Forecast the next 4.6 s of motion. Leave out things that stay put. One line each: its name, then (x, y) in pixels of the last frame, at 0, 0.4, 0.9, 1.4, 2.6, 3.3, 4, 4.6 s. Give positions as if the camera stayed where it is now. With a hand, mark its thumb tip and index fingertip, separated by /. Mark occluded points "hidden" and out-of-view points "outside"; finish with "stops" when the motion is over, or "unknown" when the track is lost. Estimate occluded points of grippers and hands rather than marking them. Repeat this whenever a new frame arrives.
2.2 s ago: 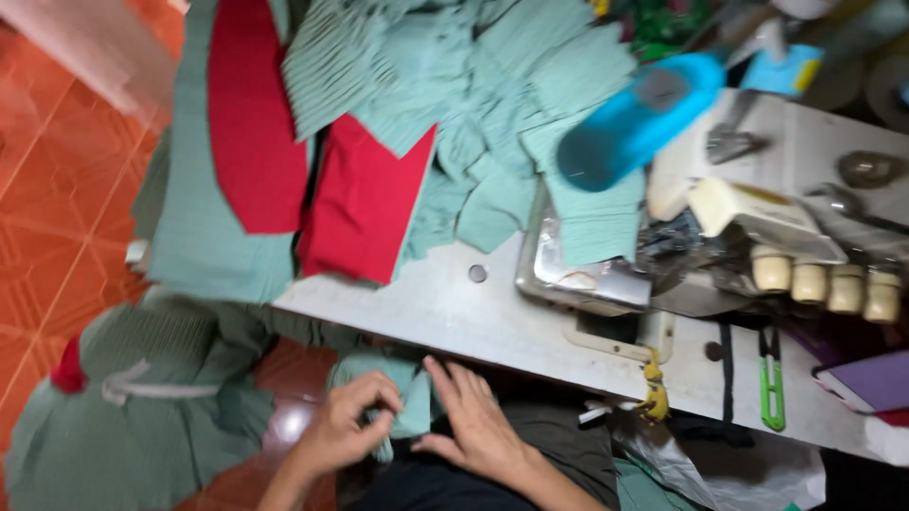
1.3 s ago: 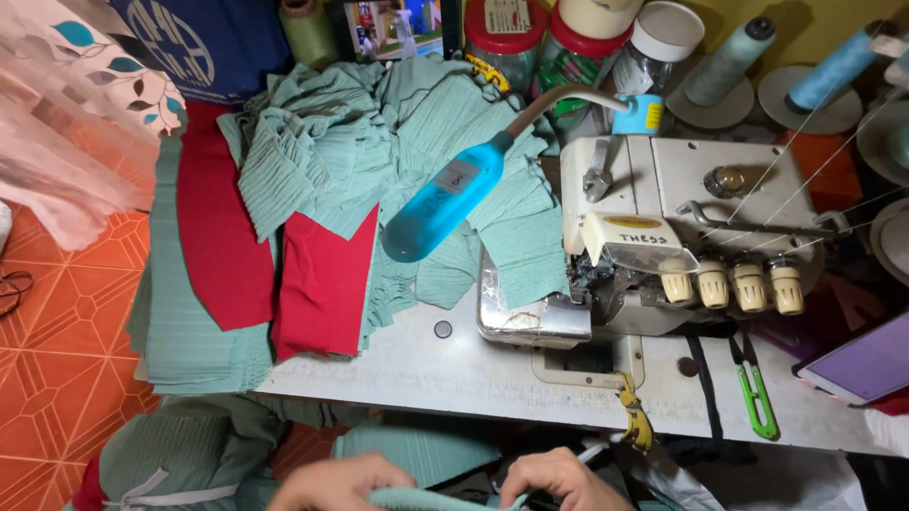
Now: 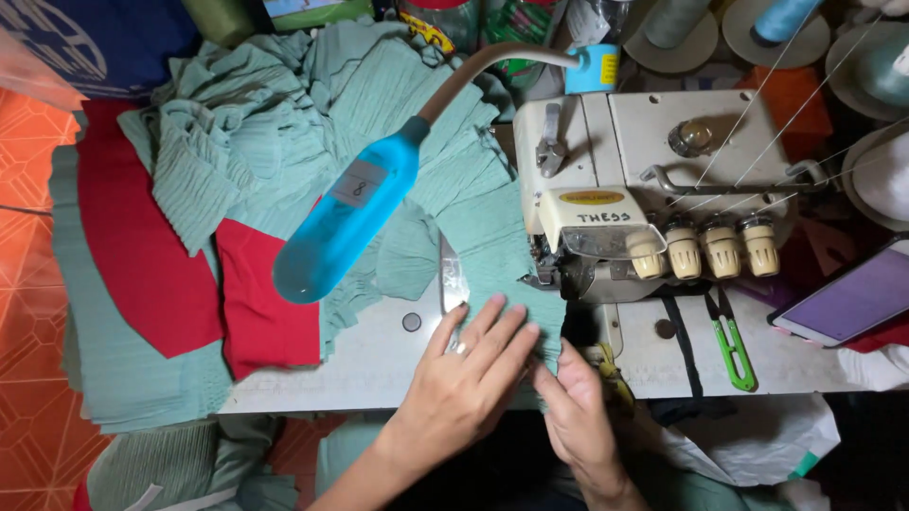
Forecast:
mint green pleated fabric piece: (514, 334) (510, 329) (506, 322) (498, 300) (500, 282) (491, 243) (464, 175) (485, 217)
left hand: (519, 365)/(529, 323) (523, 336)/(525, 284) (521, 316)/(520, 252) (511, 250)/(493, 181) (510, 314)/(506, 246) (478, 215)/(448, 173) (440, 157)/(415, 113) (342, 442)/(343, 435)
right hand: (528, 358)/(525, 319) (530, 362)/(522, 325) (523, 366)/(520, 332) (514, 391)/(554, 346) (528, 371)/(544, 339) (525, 335)/(530, 303) (522, 355)/(526, 315) (470, 450)/(451, 432)

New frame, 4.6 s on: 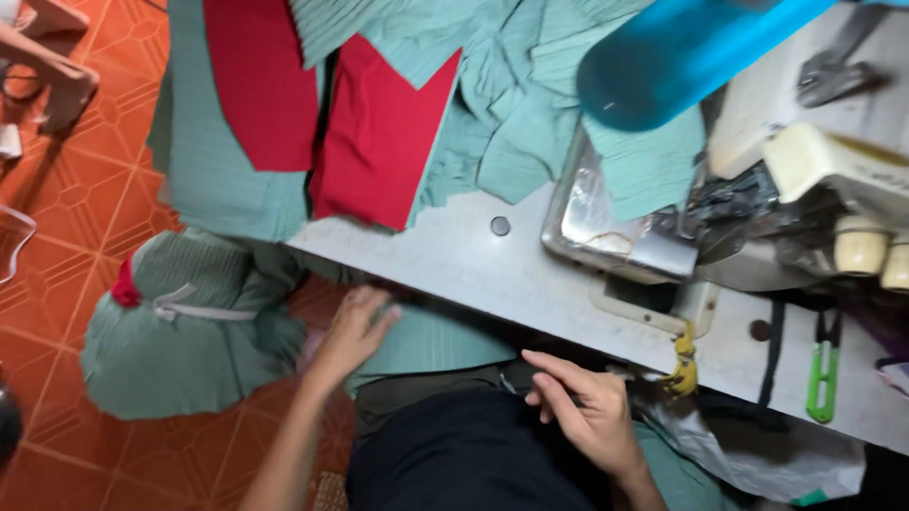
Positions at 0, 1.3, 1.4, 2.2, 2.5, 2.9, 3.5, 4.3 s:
mint green pleated fabric piece: (433, 345) (463, 364) (480, 347) (626, 291) (630, 290) (630, 276) (626, 246) (629, 219)
left hand: (395, 318)/(395, 311) (497, 414)/(480, 437) (536, 421)/(521, 431) (663, 334)/(679, 272) (680, 313)/(702, 247) (672, 277)/(700, 222) (687, 222)/(719, 140) (621, 82)/(567, 29)
right hand: (539, 376)/(524, 352) (471, 350)/(459, 354) (500, 334)/(479, 327) (634, 336)/(622, 302) (628, 342)/(623, 295) (610, 337)/(610, 303) (606, 341)/(658, 308) (604, 334)/(629, 307)

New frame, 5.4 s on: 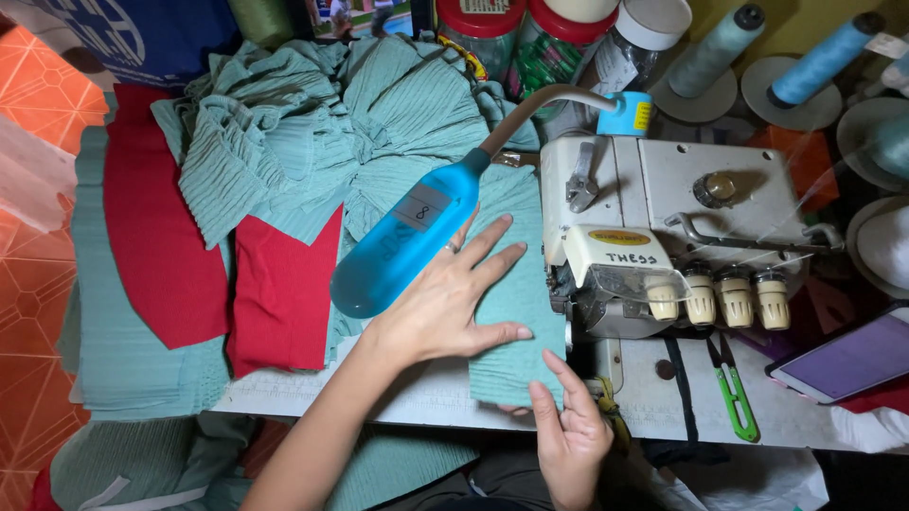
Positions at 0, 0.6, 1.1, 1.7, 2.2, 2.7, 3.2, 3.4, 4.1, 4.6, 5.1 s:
mint green pleated fabric piece: (511, 291) (505, 241) (506, 235) (501, 218) (501, 218) (501, 218) (501, 218) (501, 218) (501, 218) (501, 218) hidden
mint green pleated fabric piece: hidden hidden hidden (348, 460) (339, 472) (329, 486) (517, 378) (517, 375) (522, 344) (516, 324) (515, 307)
left hand: (530, 335)/(524, 245) (512, 260)/(496, 176) (455, 190)/(469, 155) (324, 446)/(323, 437) (317, 463)/(314, 473) outside/(218, 502) (540, 314)/(524, 311) (538, 299)/(507, 309) (553, 340)/(548, 289) (535, 300)/(536, 220) (507, 208)/(495, 168)
right hand: (535, 388)/(547, 355) (543, 355)/(546, 321) (480, 431)/(473, 405) (420, 465)/(408, 449) (356, 491)/(345, 452) (428, 488)/(441, 480) (495, 452)/(487, 428) (502, 446)/(486, 423) (510, 432)/(498, 417) (514, 428)/(533, 395) (513, 429)/(545, 389)

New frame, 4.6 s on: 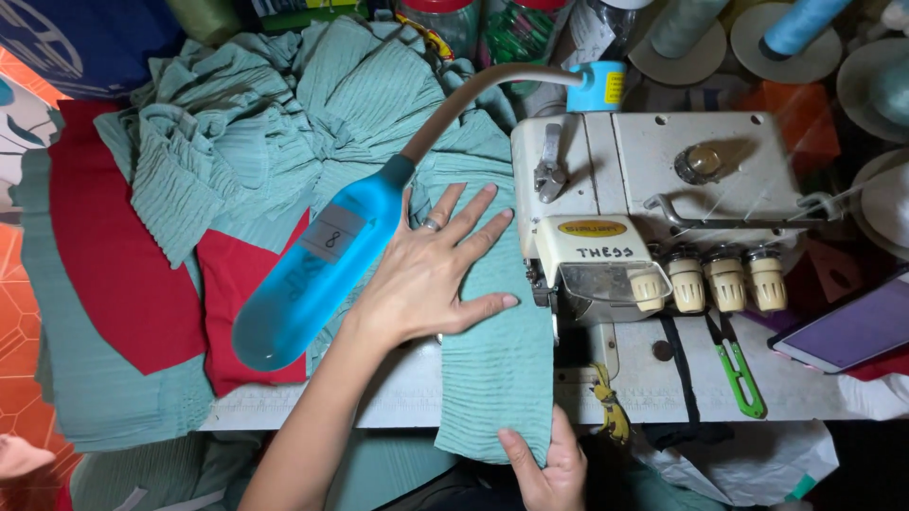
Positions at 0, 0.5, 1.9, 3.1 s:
mint green pleated fabric piece: (497, 326) (493, 310) (483, 256) (466, 239)
left hand: (513, 301)/(509, 214) (474, 206)/(458, 162) (487, 260)/(474, 177) (320, 451)/(315, 451)
right hand: (505, 431)/(524, 395) (503, 434)/(534, 390) (528, 364)/(527, 333) (443, 485)/(424, 464)

